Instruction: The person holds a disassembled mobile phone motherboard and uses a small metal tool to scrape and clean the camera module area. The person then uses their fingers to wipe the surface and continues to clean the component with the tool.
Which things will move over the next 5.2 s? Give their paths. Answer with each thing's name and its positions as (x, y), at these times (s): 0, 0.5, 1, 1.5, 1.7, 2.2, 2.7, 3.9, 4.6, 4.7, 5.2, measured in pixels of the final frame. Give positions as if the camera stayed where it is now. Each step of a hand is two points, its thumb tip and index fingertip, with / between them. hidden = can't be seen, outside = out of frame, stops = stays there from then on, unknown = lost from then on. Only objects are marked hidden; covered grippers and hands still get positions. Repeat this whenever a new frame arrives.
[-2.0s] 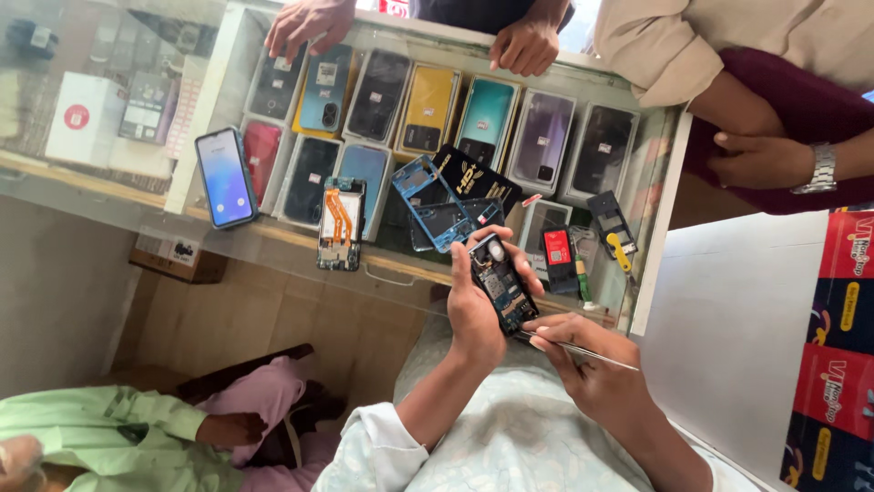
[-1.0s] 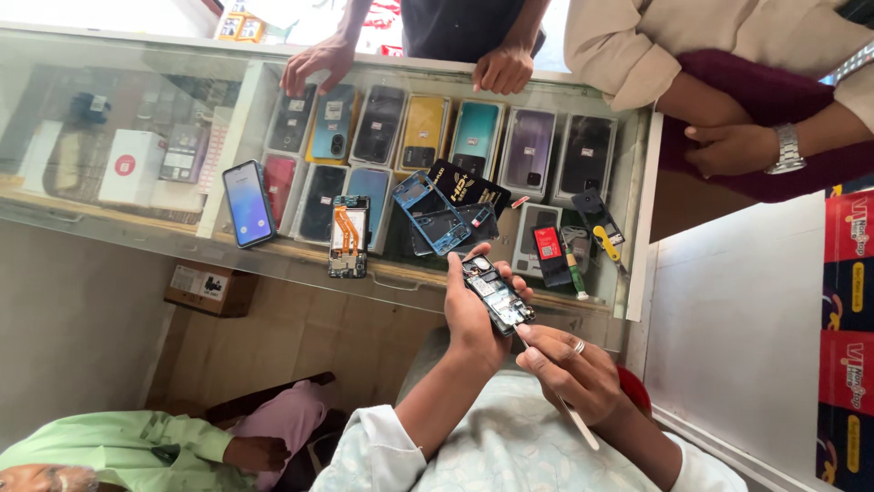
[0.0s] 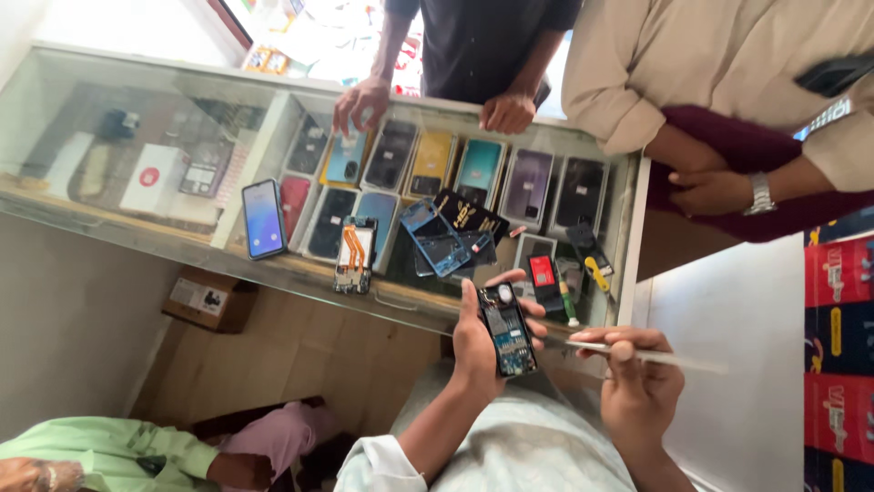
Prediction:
keypad phone motherboard: (507, 329) (522, 332) (537, 347) (522, 369) (526, 366) (538, 361) (538, 365) (531, 375) (538, 375) (541, 374) (545, 377)
metal tweezers: (639, 354) (647, 331) (655, 313) (612, 318) (599, 358) (630, 325) (632, 340) (617, 330) (622, 307) (626, 310) (625, 320)
black phone front housing with keypad: (507, 329) (522, 332) (537, 347) (522, 369) (526, 366) (538, 361) (538, 365) (531, 375) (538, 375) (541, 374) (545, 377)
left hand: (462, 281)/(520, 272) (482, 277)/(551, 278) (507, 286)/(573, 306) (494, 307)/(553, 345) (503, 306)/(553, 347) (513, 304)/(568, 338) (516, 308)/(570, 345) (522, 309)/(562, 356) (528, 318)/(574, 362) (531, 324)/(578, 360) (535, 324)/(568, 377)
right hand: (626, 348)/(614, 340) (634, 323)/(616, 330) (619, 313)/(613, 310) (562, 316)/(566, 312) (540, 335)/(556, 324) (581, 316)/(587, 312) (576, 323)/(585, 325) (590, 326)/(593, 329) (583, 312)/(585, 321) (582, 317)/(585, 324) (570, 332)/(579, 332)

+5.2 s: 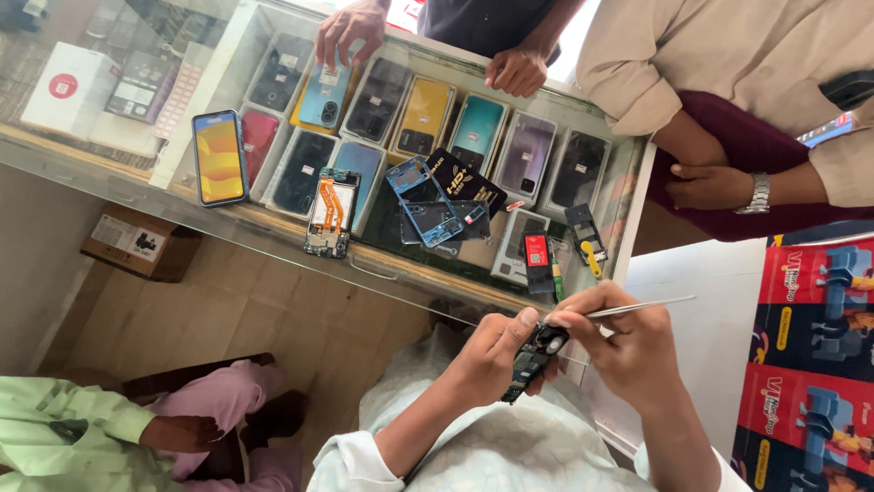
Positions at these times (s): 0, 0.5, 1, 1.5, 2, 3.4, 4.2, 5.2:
keypad phone motherboard: (531, 361) (520, 358) (524, 354) (521, 354) (524, 358) (565, 364) (559, 355) (489, 314)
metal tweezers: (620, 310) (594, 270) (620, 331) (611, 345) (611, 362) (666, 374) (678, 359) (556, 355)
black phone front housing with keypad: (531, 361) (520, 358) (524, 354) (521, 354) (524, 358) (565, 364) (559, 355) (489, 314)
left hand: (528, 307)/(552, 362) (515, 293)/(562, 337) (513, 287)/(552, 328) (510, 288)/(547, 328) (519, 290)/(553, 335) (569, 296)/(596, 345) (552, 286)/(589, 334) (446, 261)/(504, 269)
right hand: (563, 317)/(570, 318) (567, 280)/(568, 291) (557, 325)/(570, 317) (546, 329)/(560, 318) (550, 335)/(562, 325) (601, 344)/(619, 338) (622, 342)/(633, 336) (516, 355)/(516, 335)

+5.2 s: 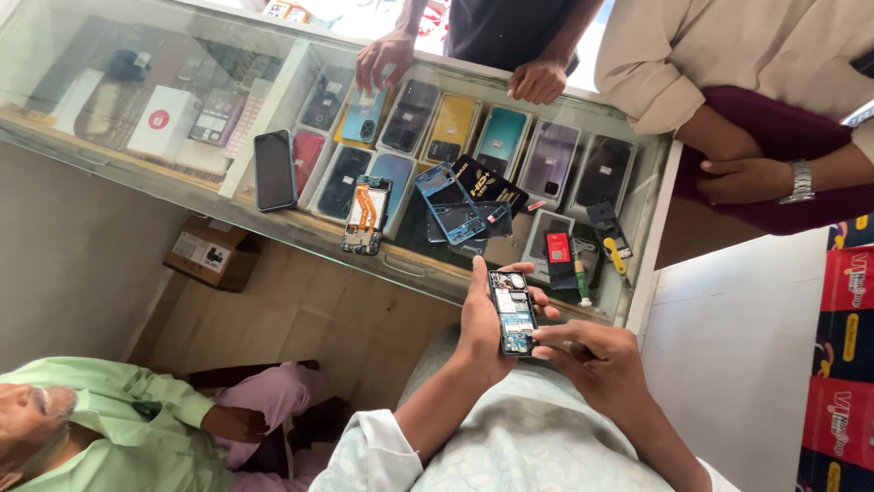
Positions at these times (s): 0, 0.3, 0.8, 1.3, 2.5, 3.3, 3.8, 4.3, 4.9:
keypad phone motherboard: (513, 312) (519, 316) (516, 314) (523, 317) (544, 317) (533, 324) (541, 333) (538, 338) (534, 338)
metal tweezers: (582, 353) (560, 361) (557, 369) (555, 376) (614, 375) (661, 328) (583, 330) stops
black phone front housing with keypad: (513, 312) (519, 316) (516, 314) (523, 317) (540, 320) (533, 324) (541, 333) (538, 338) (534, 338)
left hand: (472, 260)/(528, 268) (478, 261)/(536, 272) (480, 257)/(536, 268) (492, 261)/(541, 275) (512, 270)/(545, 283) (507, 268)/(560, 293) (527, 281)/(536, 314) (520, 282)/(529, 323) (512, 281)/(527, 320)
right hand: (540, 352)/(540, 332) (533, 348)/(537, 337) (543, 359)/(546, 336) (540, 356)/(539, 337) (573, 341)/(579, 330) (654, 315)/(622, 322) (555, 341)/(550, 334) stops

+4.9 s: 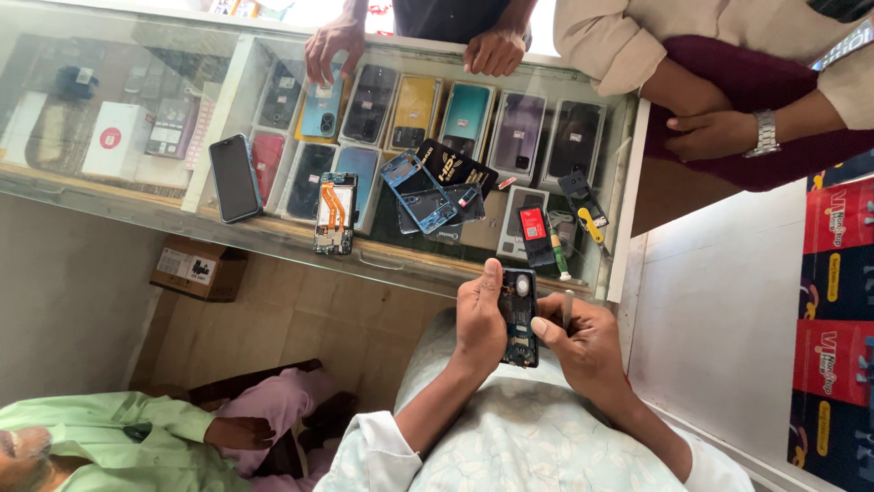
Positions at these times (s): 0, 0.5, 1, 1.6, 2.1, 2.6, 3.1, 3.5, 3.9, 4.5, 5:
left hand: (490, 263)/(511, 299) (501, 263)/(513, 302) (512, 269)/(512, 306) (506, 267)/(529, 303) (504, 266)/(526, 301) (504, 261)/(527, 292) (518, 259)/(524, 257) (543, 273)/(528, 271) (529, 283)/(519, 276) (537, 288)/(521, 267) (525, 286)/(511, 269)
right hand: (538, 323)/(531, 314) (542, 310)/(538, 305) (547, 315)/(540, 305) (546, 318)/(541, 309) (541, 314)/(536, 306) (541, 309)/(535, 296) (536, 309)/(538, 291) (542, 310)/(542, 297) (533, 312)/(537, 297) (542, 306)/(544, 293) (540, 320)/(541, 301)

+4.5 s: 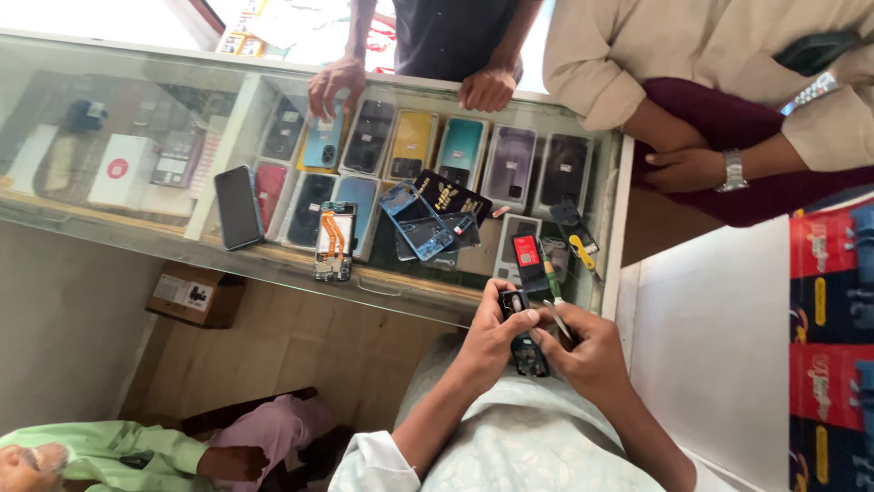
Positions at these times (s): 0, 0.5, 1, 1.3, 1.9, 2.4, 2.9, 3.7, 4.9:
keypad phone motherboard: (523, 335) (516, 328) (519, 326) (522, 325) (514, 303) (522, 298) (515, 294) (512, 304) (507, 295)
metal tweezers: (559, 323) (556, 339) (568, 339) (568, 333) (571, 347) (577, 339) (579, 331) (622, 315) (588, 325)
black phone front housing with keypad: (526, 335) (520, 328) (524, 323) (528, 320) (520, 300) (529, 292) (523, 289) stops
left hand: (532, 313)/(516, 292) (520, 311)/(507, 295) (531, 335)/(513, 288) (540, 328)/(517, 287) (536, 300)/(498, 263) (542, 298)/(518, 251) (541, 300)/(504, 249) (546, 308)/(510, 263) (539, 307)/(510, 262)
right hand: (538, 331)/(539, 319) (536, 345)/(536, 326) (540, 345)/(538, 329) (544, 346)/(543, 326) (546, 343)/(542, 328) (555, 336)/(554, 315) (556, 333)/(551, 310) (654, 287)/(604, 298) (552, 314)/(558, 308)

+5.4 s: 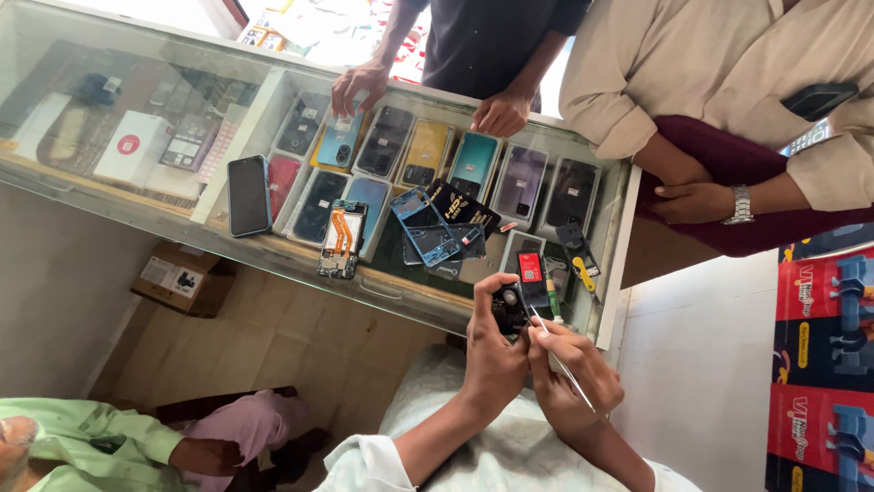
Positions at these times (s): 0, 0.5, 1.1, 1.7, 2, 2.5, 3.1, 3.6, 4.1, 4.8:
keypad phone motherboard: (509, 310) (512, 314) (518, 320) (510, 321) (502, 326) (491, 307) (495, 313) (484, 301) (491, 295) (470, 297)
metal tweezers: (563, 364) (576, 357) (576, 356) (570, 349) (580, 355) (530, 351) (539, 339) (571, 319) (604, 299) (593, 264)
black phone front housing with keypad: (522, 310) (525, 314) (528, 317) (519, 319) (506, 322) (493, 303) (511, 304) (511, 300) (553, 281) (555, 247)
left hand: (538, 323)/(513, 279) (540, 329)/(519, 281) (546, 335)/(526, 277) (519, 332)/(507, 266) (494, 314)/(503, 269) (480, 296)/(496, 261) (491, 299)/(479, 272) (480, 289)/(486, 257) (457, 266)/(493, 251) (431, 266)/(471, 242)
right hand: (530, 335)/(541, 330) (543, 334)/(555, 330) (545, 334)/(557, 329) (543, 332)/(549, 324) (571, 350)/(561, 344) (508, 349)/(521, 322) (523, 333)/(531, 299) (518, 319)/(531, 304) (575, 298)/(579, 283) (575, 263)/(588, 252)

